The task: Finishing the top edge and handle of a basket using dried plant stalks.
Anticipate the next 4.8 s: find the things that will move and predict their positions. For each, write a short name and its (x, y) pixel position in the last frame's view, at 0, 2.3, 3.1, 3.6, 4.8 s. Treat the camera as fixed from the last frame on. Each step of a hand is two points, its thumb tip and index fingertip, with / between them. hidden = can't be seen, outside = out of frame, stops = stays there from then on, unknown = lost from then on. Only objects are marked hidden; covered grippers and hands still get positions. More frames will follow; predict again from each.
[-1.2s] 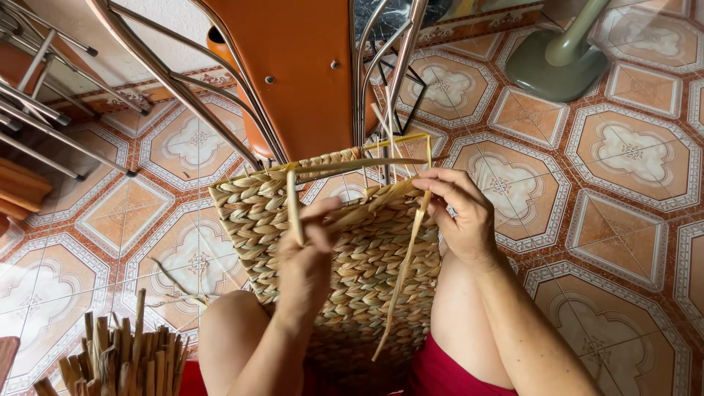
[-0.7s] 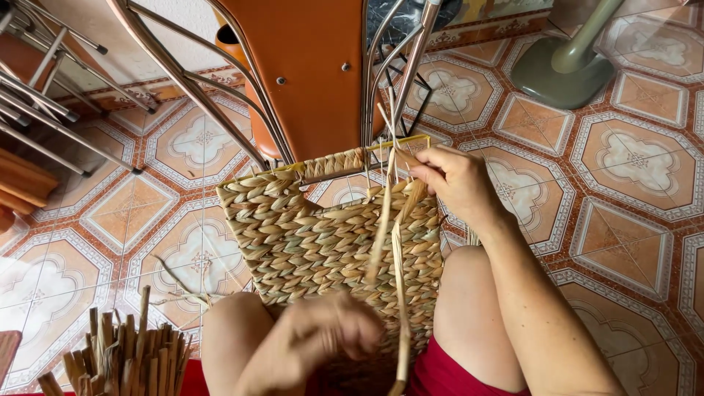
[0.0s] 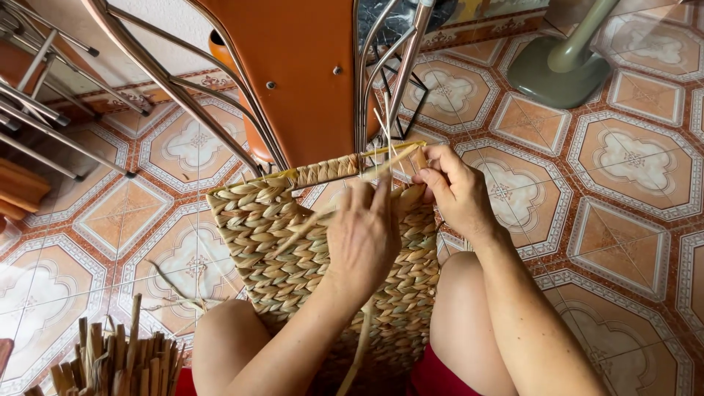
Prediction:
thin dried weaving stalk: (341, 200) (277, 171) stops
long dried weaving stalk: (366, 319) (354, 295) (374, 298) (382, 304) (257, 141)
pale dried plant stalk: hidden hidden (258, 256) (250, 252) (203, 360)
right hand: (425, 169)/(423, 160) (420, 169)/(420, 166) (433, 187)/(434, 181) (428, 194)/(429, 188) (409, 171)/(407, 163)

